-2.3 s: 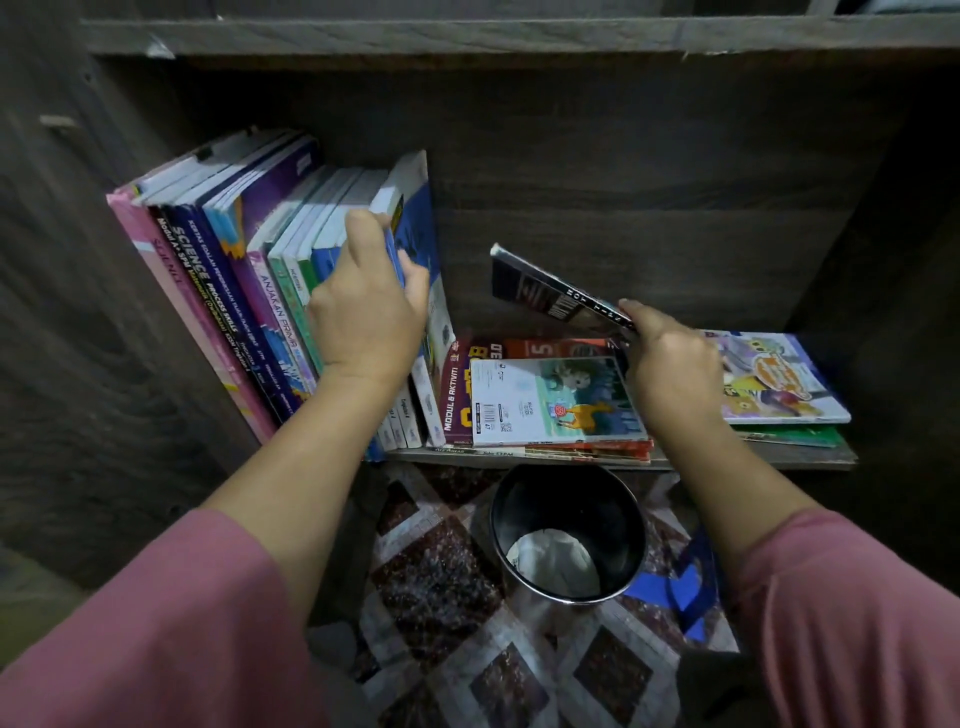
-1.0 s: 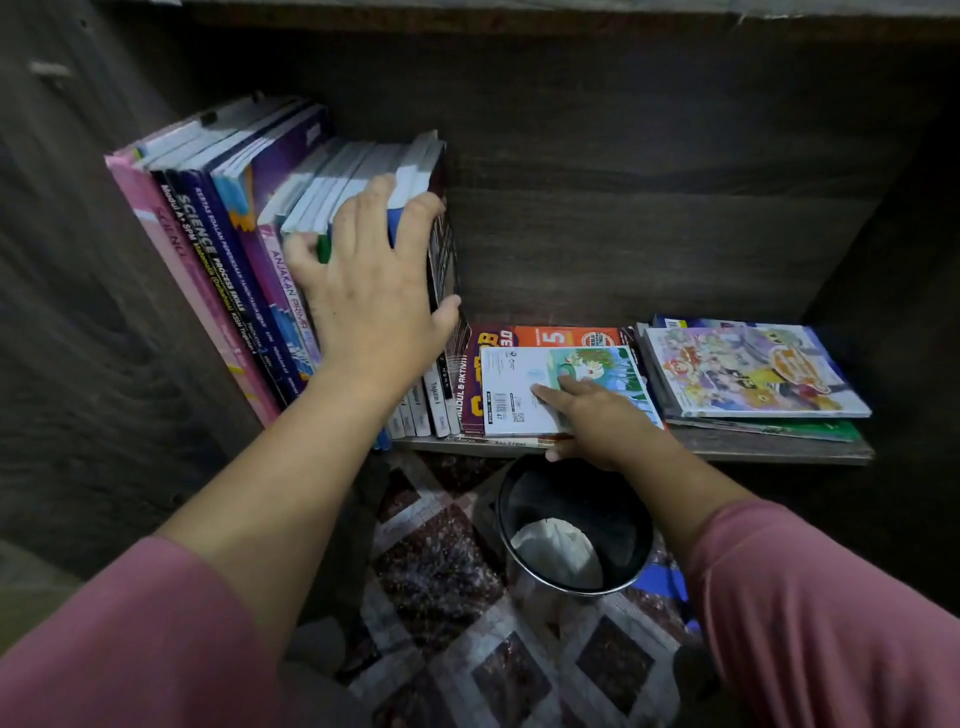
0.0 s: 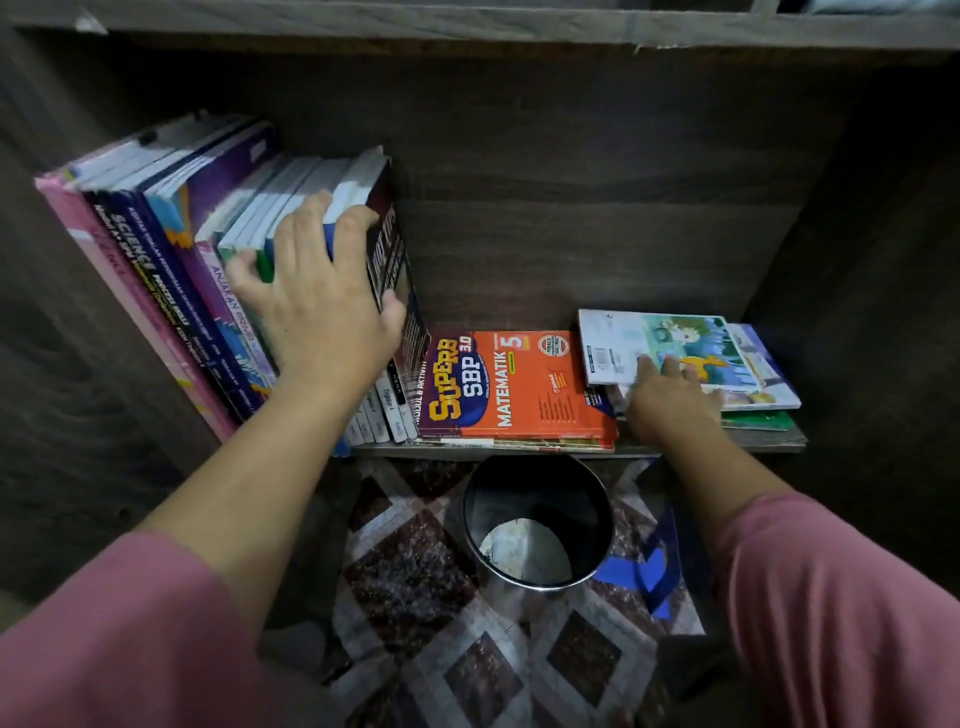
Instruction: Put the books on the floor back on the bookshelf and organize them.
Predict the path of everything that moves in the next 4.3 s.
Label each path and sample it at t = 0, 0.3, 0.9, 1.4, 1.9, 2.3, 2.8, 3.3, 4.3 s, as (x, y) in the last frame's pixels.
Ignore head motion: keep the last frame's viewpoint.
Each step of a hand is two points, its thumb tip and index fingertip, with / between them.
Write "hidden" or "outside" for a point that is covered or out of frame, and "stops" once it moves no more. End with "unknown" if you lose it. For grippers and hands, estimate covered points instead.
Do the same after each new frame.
orange Matematik workbook bundle: (513, 386) (513, 386) (501, 384) (495, 398) (485, 445) (466, 447) (548, 322) (392, 298) (409, 310)
left hand: (388, 290)/(361, 217) (384, 275)/(359, 218) (391, 363)/(365, 213) (384, 346)/(359, 209) (381, 345)/(360, 208) (395, 343)/(359, 221) (382, 327)/(363, 222) (327, 239)/(314, 168) (408, 300)/(324, 171)
right hand: (633, 396)/(648, 358) (501, 441)/(499, 368) (490, 427)/(466, 390) (498, 437)/(457, 415) (498, 469)/(453, 452) (506, 435)/(469, 404) (558, 283)/(561, 246) (383, 349)/(407, 298) (425, 440)/(428, 335)

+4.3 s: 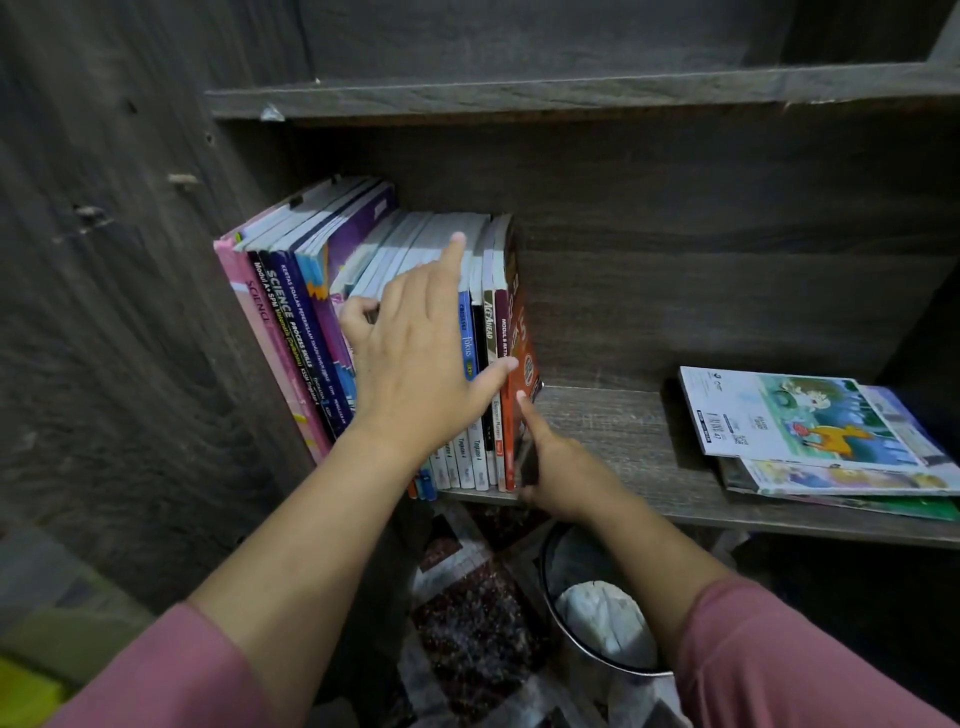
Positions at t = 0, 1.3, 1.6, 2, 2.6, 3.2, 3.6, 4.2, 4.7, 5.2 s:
black Hot Tips book: (480, 338) (480, 338) (487, 290) (489, 393) (552, 407) (537, 341) (534, 360) stops
orange Matematik workbook bundle: (511, 360) (518, 347) (516, 348) (515, 357) (518, 401) (521, 445) stops
left hand: (516, 353)/(449, 231) (511, 352)/(465, 328) (499, 379)/(468, 305) (476, 367)/(478, 258) (526, 305)/(534, 238) (521, 360)/(497, 273) (483, 379)/(487, 273) (604, 451)/(578, 346) outside outside
right hand: (513, 491)/(522, 384) (532, 488)/(514, 401) (528, 491)/(517, 399) (541, 482)/(515, 406) (622, 437)/(603, 403) (516, 503)/(524, 428) (504, 483)/(521, 404) (765, 467)/(762, 390) outside outside

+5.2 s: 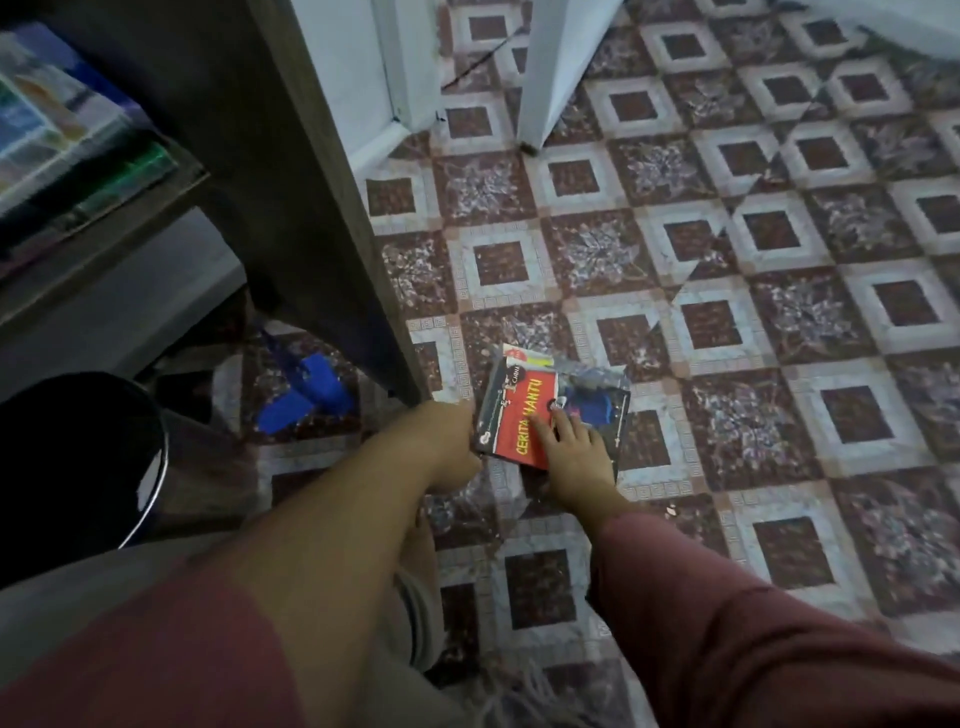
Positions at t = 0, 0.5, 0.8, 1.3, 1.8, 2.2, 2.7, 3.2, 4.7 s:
red and yellow Cerita Hantu books: (552, 416) (560, 402) (557, 401) (557, 396) (506, 421) (150, 332) outside outside hidden
dark Thailand book pair: (562, 365) (562, 365) (562, 365) (562, 365) (562, 365) (562, 365) hidden hidden (554, 400)
left hand: (475, 454)/(474, 434) (470, 462)/(462, 453) (466, 466)/(462, 455) (472, 460)/(468, 451) (446, 406)/(464, 351) outside/(11, 334) outside outside (441, 442)/(432, 418)
right hand: (542, 482)/(537, 410) (555, 421)/(558, 378) (527, 456)/(546, 401) (537, 434)/(547, 391) (534, 435)/(521, 419) (197, 343)/(200, 295) outside (27, 184)/outside (539, 442)/(547, 379)

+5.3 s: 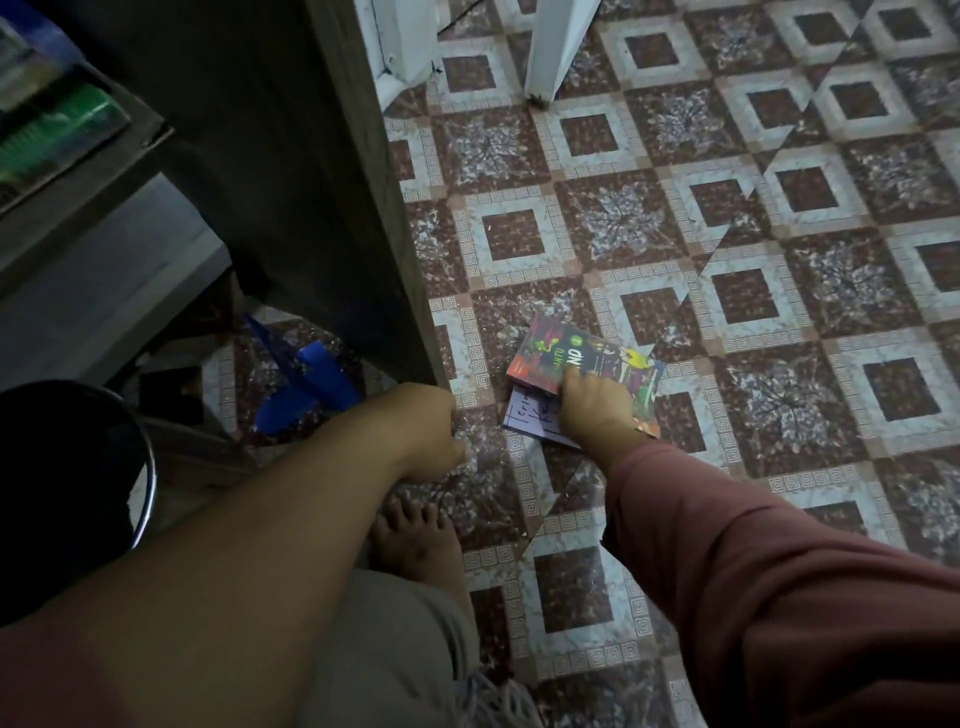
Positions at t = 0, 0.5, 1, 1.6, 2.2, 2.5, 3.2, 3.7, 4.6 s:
dark Thailand book pair: (585, 375) (555, 397) outside outside outside stops
thick purple novel: (540, 419) (540, 419) (540, 419) (540, 419) (540, 419) (540, 419) (577, 400) (561, 411) hidden
left hand: (473, 446)/(454, 419) (502, 385)/(533, 299) outside outside (288, 267)/(267, 234) (539, 415)/(523, 391) (466, 442)/(460, 423) (450, 420)/(438, 376) unknown
right hand: (576, 396)/(574, 380) (579, 390)/(576, 381) outside outside (448, 379)/(398, 286) (636, 458)/(626, 418) (565, 437)/(560, 371) (556, 424)/(558, 406) unknown

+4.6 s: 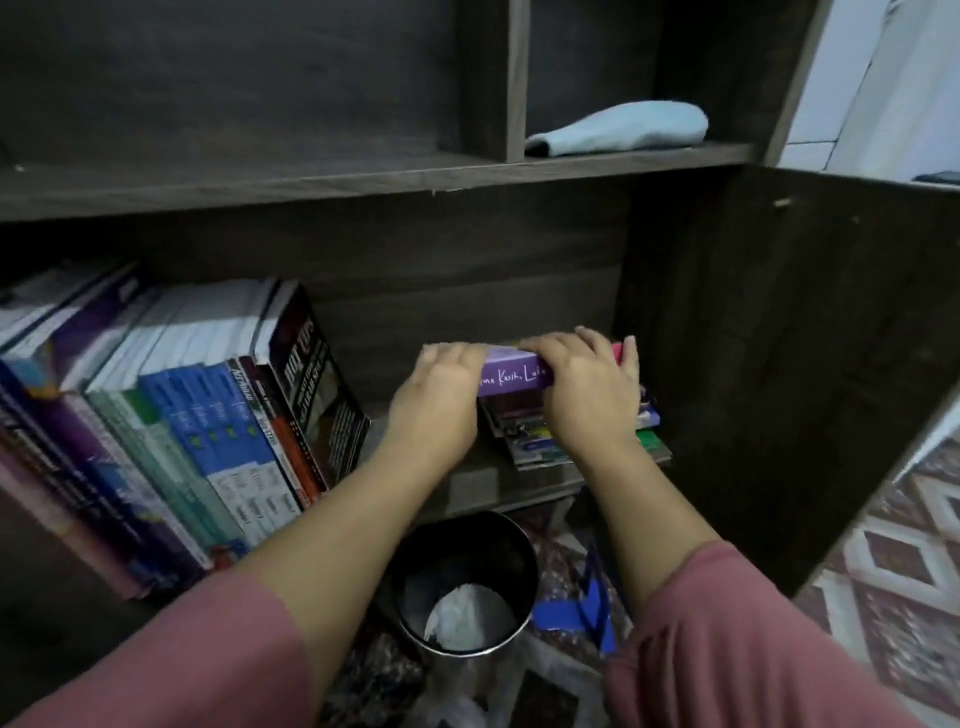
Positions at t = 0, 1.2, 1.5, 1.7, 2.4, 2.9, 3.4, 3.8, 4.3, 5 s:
dark Thailand book pair: (518, 408) (518, 408) (518, 408) (518, 408) (518, 408) (518, 408) (566, 373) (565, 372) (566, 372) (485, 337)
thick purple novel: (525, 369) (497, 340) (373, 358) (337, 384) (320, 423) stops
left hand: (466, 393)/(486, 344) (367, 408)/(346, 345) (260, 409)/(225, 345) (250, 426)/(219, 346) (282, 428)/(234, 352) (308, 426)/(241, 348) (293, 432)/(239, 344) (282, 442)/(237, 346) stops
right hand: (545, 371)/(521, 334) (512, 365)/(511, 317) (394, 373)/(417, 341) (345, 396)/(374, 376) (428, 450)/(422, 415) (496, 430)/(509, 378) (511, 423)/(524, 376) (496, 434)/(512, 379) (491, 416)/(509, 371) (487, 359)/(493, 323)

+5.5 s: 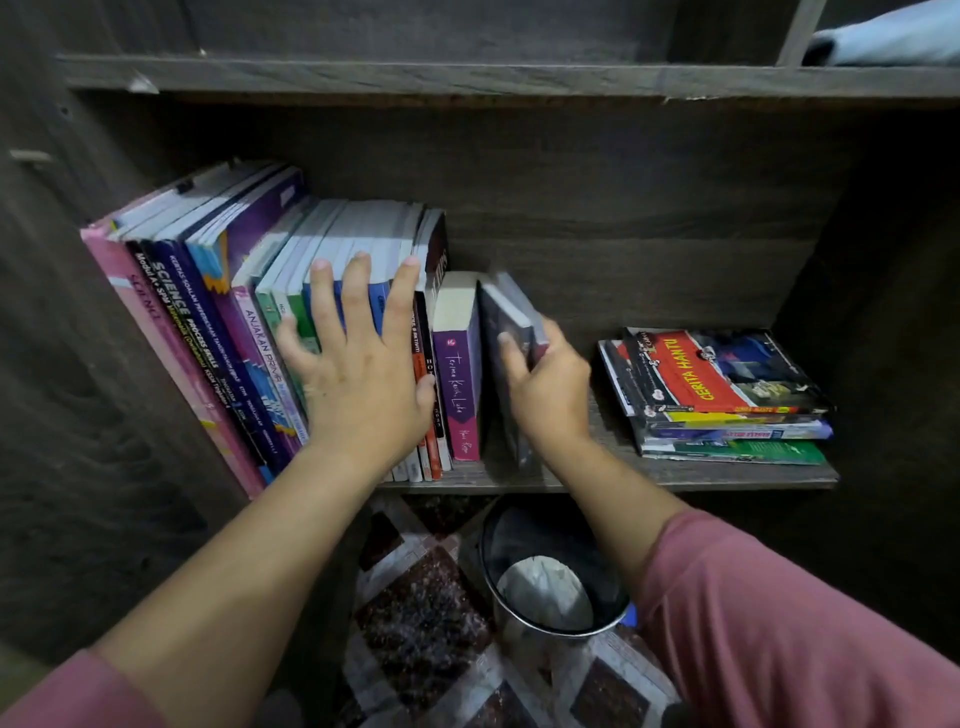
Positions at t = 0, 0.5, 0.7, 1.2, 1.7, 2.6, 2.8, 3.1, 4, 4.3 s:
white book with green cartoon cover: (617, 378) (617, 378) (617, 378) (617, 378) (617, 378) (617, 378) (617, 378) (617, 378) (617, 378) (692, 374)
red and yellow Cerita Hantu books: (720, 375) (720, 375) (720, 375) (720, 375) (725, 375) (563, 308) (530, 314) (505, 353) (515, 357) (515, 357)
dark Thailand book pair: (513, 345) (488, 347) (488, 341) (488, 359) stops
left hand: (429, 378)/(397, 258) (408, 388)/(398, 262) (416, 388)/(400, 263) (401, 381)/(417, 268) (462, 391)/(447, 288) (427, 378)/(424, 304) (436, 373)/(430, 303) (436, 380)/(431, 316) (444, 385)/(430, 331) (468, 386)/(445, 331)
right hand: (505, 330)/(516, 311) (482, 430)/(500, 353) (480, 422)/(500, 349) (598, 417)/(602, 375) (672, 424)/(689, 367) (584, 339)/(595, 304) (525, 329)/(538, 316) (488, 402)/(508, 337) (596, 405)/(603, 360) (644, 428)/(649, 373)

